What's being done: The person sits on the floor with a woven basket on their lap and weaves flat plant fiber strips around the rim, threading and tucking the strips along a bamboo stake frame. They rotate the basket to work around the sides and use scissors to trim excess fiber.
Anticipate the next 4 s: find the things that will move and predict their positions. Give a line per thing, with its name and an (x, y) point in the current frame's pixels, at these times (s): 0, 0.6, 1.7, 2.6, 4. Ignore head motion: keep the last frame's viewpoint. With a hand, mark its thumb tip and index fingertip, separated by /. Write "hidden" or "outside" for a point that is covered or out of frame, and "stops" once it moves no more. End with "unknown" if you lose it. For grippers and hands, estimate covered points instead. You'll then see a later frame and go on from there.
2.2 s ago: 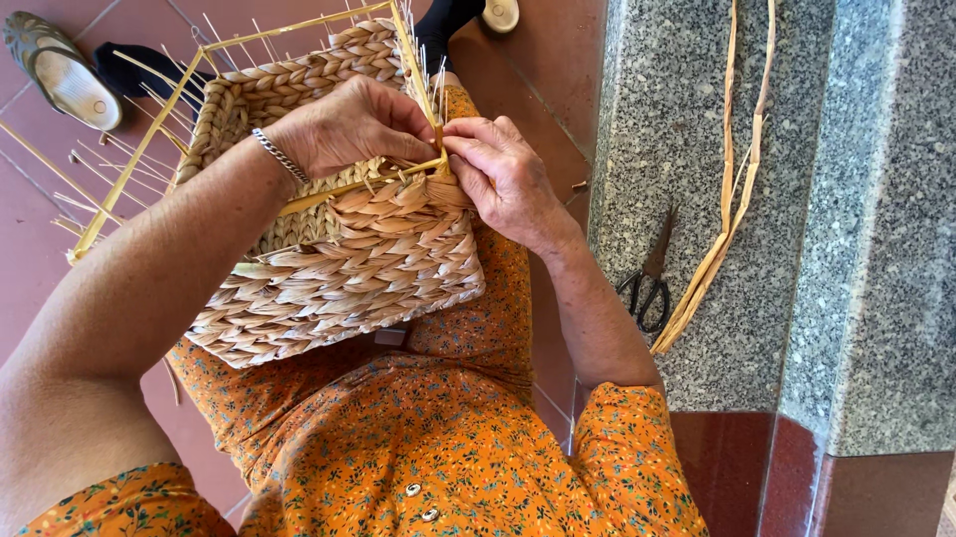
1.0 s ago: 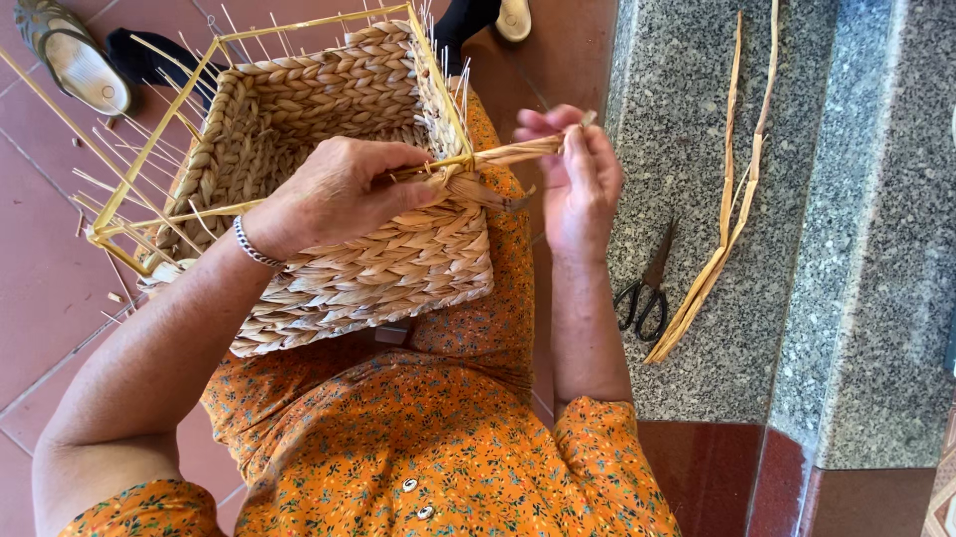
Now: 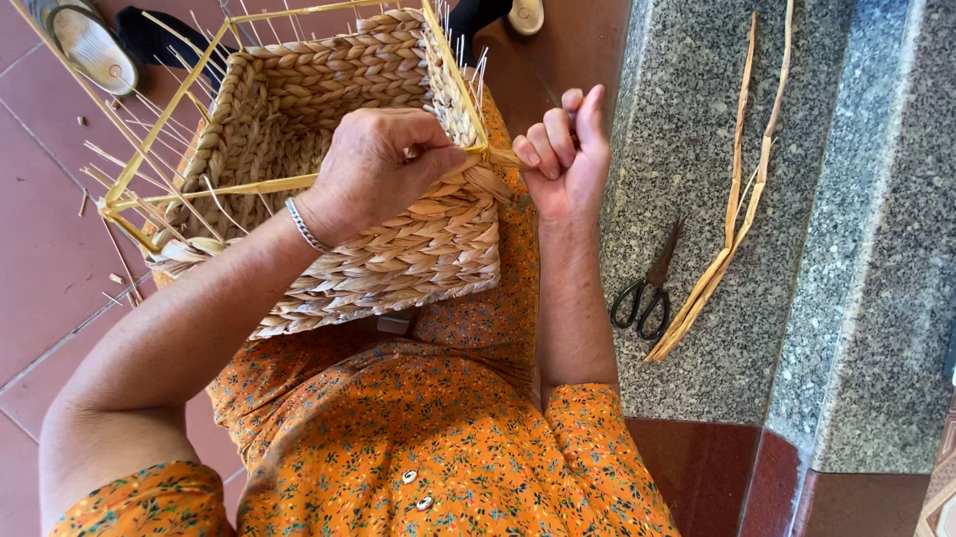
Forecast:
woven rectangular basket: (329, 179) (324, 174) (327, 168) (199, 171) (357, 132)
left hand: (462, 158)/(442, 156) (466, 151)/(460, 144) (487, 135)/(458, 144) outside (217, 168)/(221, 158)
right hand: (610, 91)/(573, 99) (649, 130)/(635, 118) (500, 134)/(504, 138) (390, 67)/(420, 53) (285, 154)/(274, 131)

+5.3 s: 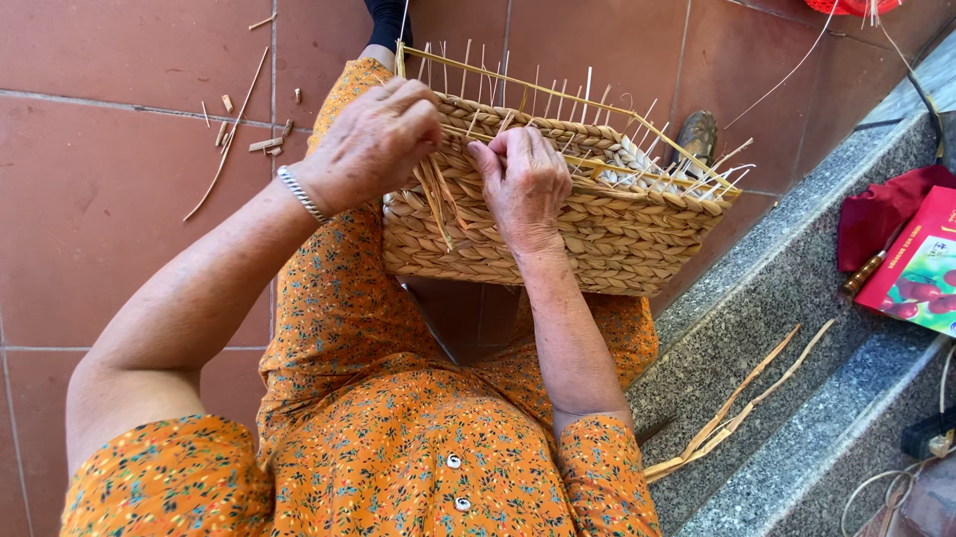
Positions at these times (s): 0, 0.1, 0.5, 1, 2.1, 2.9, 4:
woven rectangular basket: (556, 201) (558, 200) (560, 204) (560, 202) (553, 197) (550, 200) (531, 203)
left hand: (436, 144)/(430, 137) (424, 145)/(414, 137) (428, 116)/(426, 106) (435, 131)/(436, 119) (441, 137)/(460, 126) (460, 180)/(444, 148) (430, 136)/(415, 117)
right hand: (468, 147)/(497, 155) (466, 152)/(495, 162) (465, 171)/(491, 183) (475, 181)/(496, 172) (485, 156)/(489, 137) (468, 136)/(471, 129) (443, 147)/(468, 161)

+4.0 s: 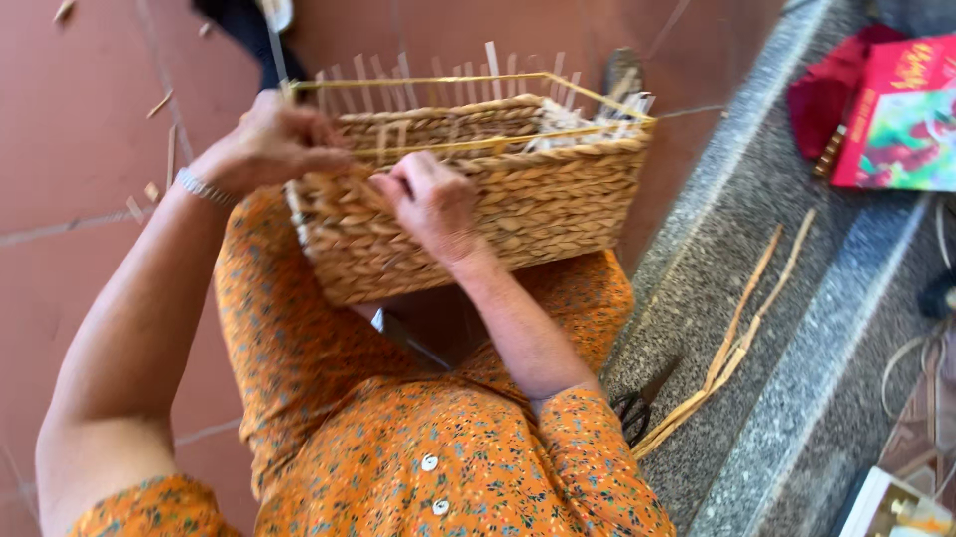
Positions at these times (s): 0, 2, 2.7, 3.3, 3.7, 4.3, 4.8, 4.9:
woven rectangular basket: (471, 194) (371, 147) (456, 188) (486, 178) stops
shorter dried fiber strip: (730, 328) (720, 400) (650, 249) (497, 202) (497, 203) (508, 203) (528, 216) (536, 225)
left hand: (352, 162)/(333, 148) (234, 145)/(224, 133) (290, 158)/(288, 133) (344, 155)/(333, 143) (354, 189)/(356, 180) (363, 155)/(363, 126) (372, 173)/(387, 146) (375, 186)/(390, 155)
right hand: (364, 168)/(394, 174) (672, 390)/(663, 391) (564, 180)/(568, 165) (402, 160)/(414, 154) (386, 164)/(402, 163) (392, 175)/(399, 167) (425, 200)/(433, 183) (428, 168)/(433, 152)

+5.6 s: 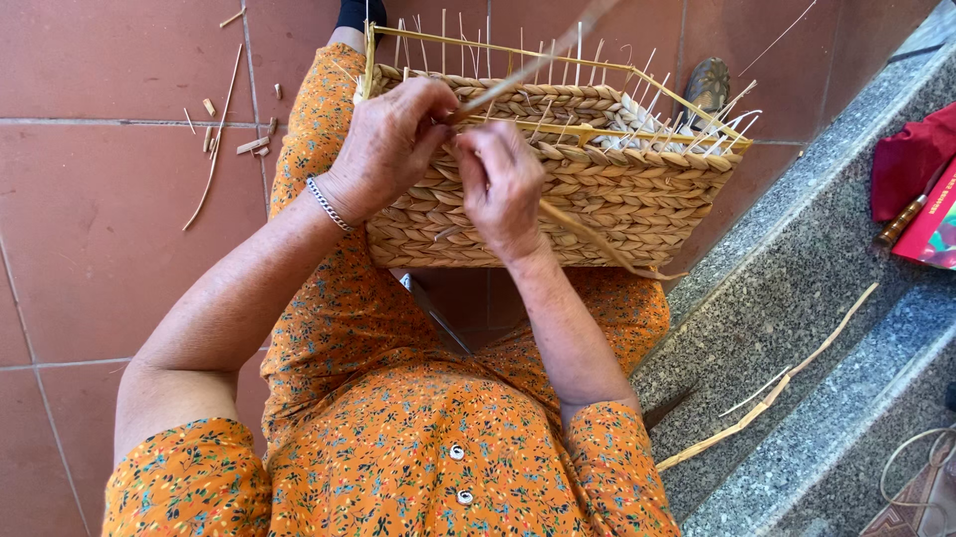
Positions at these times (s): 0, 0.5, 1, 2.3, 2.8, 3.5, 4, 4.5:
woven rectangular basket: (550, 172) (545, 171) (543, 176) (536, 178) (532, 175) stops
shorter dried fiber strip: (571, 224) (589, 240) (586, 252) (630, 201) (621, 190) (613, 243) (610, 230) (614, 233)
left hand: (446, 125)/(448, 111) (457, 145)/(461, 131) (431, 140)/(436, 132) (470, 172)/(468, 149) (465, 152)/(470, 135) (459, 124)/(461, 111) (464, 133)/(481, 113) (476, 166)/(477, 144)
right hand: (455, 136)/(463, 135) (492, 134)/(506, 126) (471, 147)/(502, 158) (488, 142)/(502, 133) (482, 134)/(516, 130) (489, 164)/(507, 172) (502, 181)/(509, 164) (505, 132)/(519, 129)

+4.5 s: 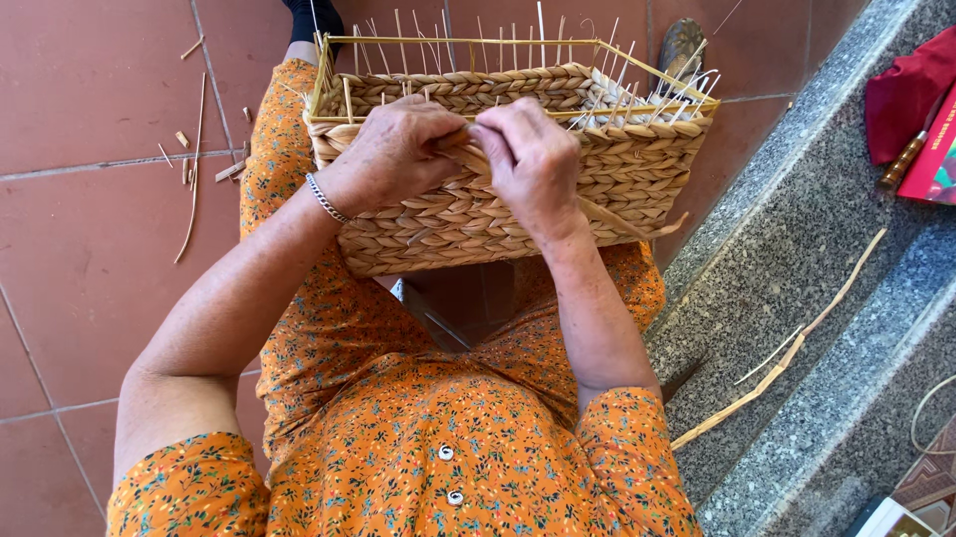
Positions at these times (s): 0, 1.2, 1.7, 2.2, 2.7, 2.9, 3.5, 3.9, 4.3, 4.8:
woven rectangular basket: (500, 167) (458, 167) (472, 167) (485, 167) (497, 178) stops
shorter dried fiber strip: (595, 212) (484, 161) (504, 168) (522, 174) (537, 181) stops
longer dried fiber strip: (796, 343) (796, 343) (720, 415) (712, 386) (709, 311) (772, 339) (768, 326) (679, 312) (541, 338) (481, 340)
black scissors: (678, 376) (678, 376) (678, 376) (678, 376) (678, 376) (678, 376) (639, 387) (690, 344) (659, 198) (597, 125)
left hand: (451, 162)/(449, 140) (391, 111)/(394, 104) unknown
right hand: (473, 124)/(486, 119) (551, 165)/(569, 178) (661, 411)/(668, 415) (660, 397)/(678, 396) (592, 343)/(590, 322) (612, 338)/(612, 330) (620, 382)/(647, 385) (679, 360)/(670, 329) (584, 238)/(609, 151) (519, 155)/(565, 103)

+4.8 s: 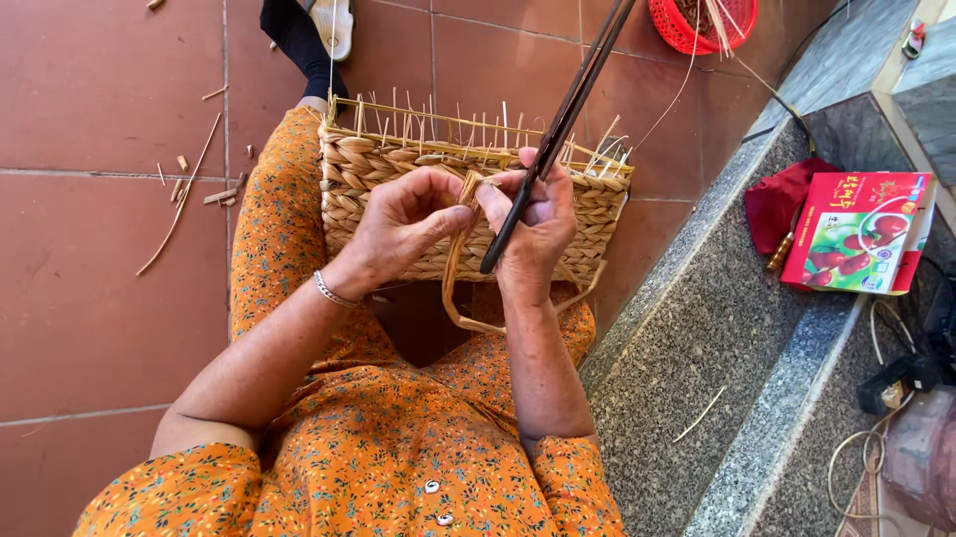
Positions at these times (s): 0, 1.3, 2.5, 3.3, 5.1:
longer dried fiber strip: (451, 298) (421, 255) (505, 219) (523, 281) (627, 73)
black scissors: (547, 149) (461, 210) (623, 428) (654, 447) hidden
left hand: (460, 214)/(462, 201) (424, 153)/(429, 156) (343, 121)/(359, 118) (500, 200)/(500, 217) (349, 133)/(335, 155)
right hand: (485, 191)/(523, 157) (440, 259)/(478, 191) (608, 417)/(636, 427) (520, 196)/(493, 173) outside

